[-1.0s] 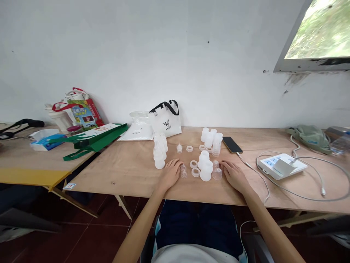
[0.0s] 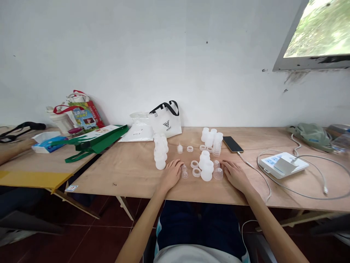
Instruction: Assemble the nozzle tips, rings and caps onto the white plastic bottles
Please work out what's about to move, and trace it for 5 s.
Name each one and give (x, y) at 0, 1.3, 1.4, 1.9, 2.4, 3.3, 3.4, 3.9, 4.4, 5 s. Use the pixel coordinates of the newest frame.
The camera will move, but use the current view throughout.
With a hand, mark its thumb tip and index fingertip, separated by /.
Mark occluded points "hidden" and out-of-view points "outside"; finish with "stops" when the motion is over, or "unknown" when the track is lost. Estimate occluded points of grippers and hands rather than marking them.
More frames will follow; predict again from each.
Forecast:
clear nozzle tip: (185, 174) (186, 176) (186, 177) hidden hidden (183, 168) (184, 169) (195, 176) (207, 172) (200, 173)
white screw ring: (196, 172) (196, 172) (196, 172) (196, 173) (193, 174) (186, 160) (187, 161) (193, 165) (196, 167) (195, 168)
left hand: (179, 168)/(184, 164) (187, 179)/(194, 173) (189, 179)/(195, 174) (191, 175)/(195, 173) (196, 179)/(192, 178) (187, 165)/(183, 169) (188, 165)/(184, 170) (191, 166)/(193, 171) (196, 165)/(198, 172) (199, 170)/(201, 171)
right hand: (225, 168)/(220, 163) (225, 168)/(219, 164) (225, 168)/(220, 164) (225, 169)/(219, 163) (225, 168)/(219, 164) (237, 164)/(230, 160) (223, 174)/(213, 171) (203, 181)/(196, 175) (207, 176)/(211, 170) (203, 180)/(199, 177)

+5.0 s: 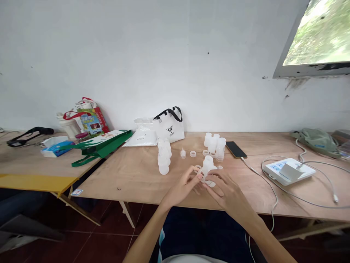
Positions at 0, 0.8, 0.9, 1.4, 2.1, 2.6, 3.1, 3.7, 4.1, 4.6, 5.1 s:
clear nozzle tip: (205, 178) (204, 177) (204, 177) (206, 181) (199, 183) (202, 180) (204, 184) (204, 182) (204, 184) (204, 181) (199, 185)
white screw ring: (199, 173) (202, 176) (202, 176) (206, 180) (198, 181) (202, 178) (205, 180) (204, 179) (204, 181) (203, 179) (199, 183)
left hand: (204, 175)/(205, 176) (207, 179)/(211, 176) (206, 177)/(210, 174) (207, 179)/(210, 175) (201, 181)/(195, 182) (204, 174)/(204, 177) (207, 178)/(207, 178) (206, 177)/(206, 179) (206, 179)/(206, 184) (206, 178)/(207, 177) (201, 183)/(196, 182)
right hand: (207, 185)/(204, 182) (209, 184)/(203, 182) (209, 184)/(202, 181) (207, 183)/(204, 177) (201, 185)/(197, 183) (205, 181)/(201, 176) (207, 182)/(200, 181) (206, 181)/(199, 175) (208, 181)/(203, 183) (206, 182)/(202, 178) (204, 185)/(203, 192)

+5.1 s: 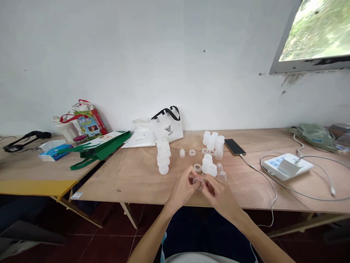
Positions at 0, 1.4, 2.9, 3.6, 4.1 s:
clear nozzle tip: (199, 183) (202, 177) (191, 165) (186, 169) (188, 174)
white screw ring: (198, 182) (201, 174) (193, 165) (191, 171) (194, 176)
white plastic bottle: (211, 172) hidden (204, 178) (205, 179) (208, 183)
left hand: (200, 182)/(196, 181) (205, 175)/(203, 170) (195, 166)/(192, 162) (196, 169)/(189, 169) (200, 183)/(191, 175)
right hand: (203, 183)/(202, 190) (204, 177)/(202, 173) (202, 180)/(202, 170) (202, 181)/(198, 169) (201, 184)/(196, 174)

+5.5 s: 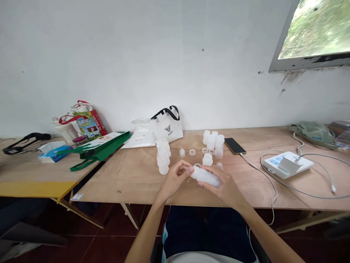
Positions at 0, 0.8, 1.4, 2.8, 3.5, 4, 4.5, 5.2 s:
clear nozzle tip: (189, 170) (189, 172) (193, 163) (203, 173) (204, 171) (194, 162) (189, 169) (190, 173)
white screw ring: (194, 172) (195, 174) (194, 169) (203, 176) (204, 175) (197, 166) (196, 170) (198, 175)
white plastic bottle: (207, 177) (209, 178) (195, 183) (203, 184) (204, 184) (206, 179) (210, 174) (213, 178)
clear dome cap: (222, 174) (222, 174) (222, 174) (217, 166) (206, 171) (195, 163) (190, 169) (192, 174)
left hand: (193, 169)/(193, 170) (198, 178)/(197, 165) (197, 173)/(192, 161) (208, 181)/(207, 173) (212, 182)/(209, 171) (203, 171)/(199, 165) (199, 175)/(198, 166) (205, 180)/(201, 175)
right hand: (200, 181)/(200, 167) (201, 183)/(199, 169) (197, 187)/(193, 174) (218, 169)/(214, 157) (208, 179)/(203, 166) (201, 178)/(201, 168) (205, 179)/(204, 167) (205, 184)/(207, 174)

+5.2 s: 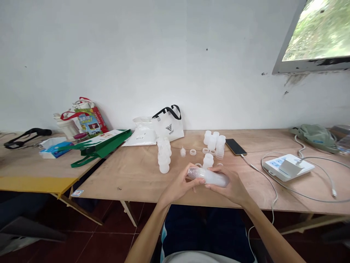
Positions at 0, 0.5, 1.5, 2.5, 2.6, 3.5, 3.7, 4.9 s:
clear nozzle tip: (191, 173) (190, 172) (193, 161) (125, 146) (129, 146) hidden hidden hidden
white screw ring: (199, 175) (197, 175) (197, 166) (131, 148) (134, 149) hidden hidden hidden
white plastic bottle: (214, 178) (212, 183) (208, 182) (141, 153) (143, 153) (158, 148) stops
clear dome cap: (193, 174) (191, 173) (194, 163) (126, 146) (130, 147) hidden hidden hidden
left hand: (206, 180)/(202, 175) (206, 180)/(198, 174) (202, 169)/(199, 163) (137, 148)/(126, 143) (140, 149)/(131, 143) (159, 149)/(156, 143) (160, 151)/(156, 144) (198, 178)/(198, 180)
right hand: (206, 184)/(208, 174) (205, 183)/(203, 175) (208, 174)/(204, 168) (221, 163)/(218, 168) (221, 164)/(218, 168) (222, 163)/(220, 168) (221, 163)/(219, 167) (203, 178)/(204, 183)

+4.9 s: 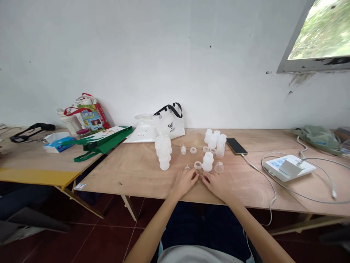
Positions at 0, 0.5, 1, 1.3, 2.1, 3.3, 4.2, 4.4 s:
clear nozzle tip: (188, 168) (188, 168) hidden hidden hidden (187, 167) (196, 171) (198, 172)
right hand: (202, 176)/(204, 180) (202, 176)/(203, 178) (202, 176)/(203, 177) (202, 176)/(203, 177) (203, 175)/(201, 177) (207, 171)/(209, 176) (204, 175)/(200, 167) (203, 175)/(200, 172)

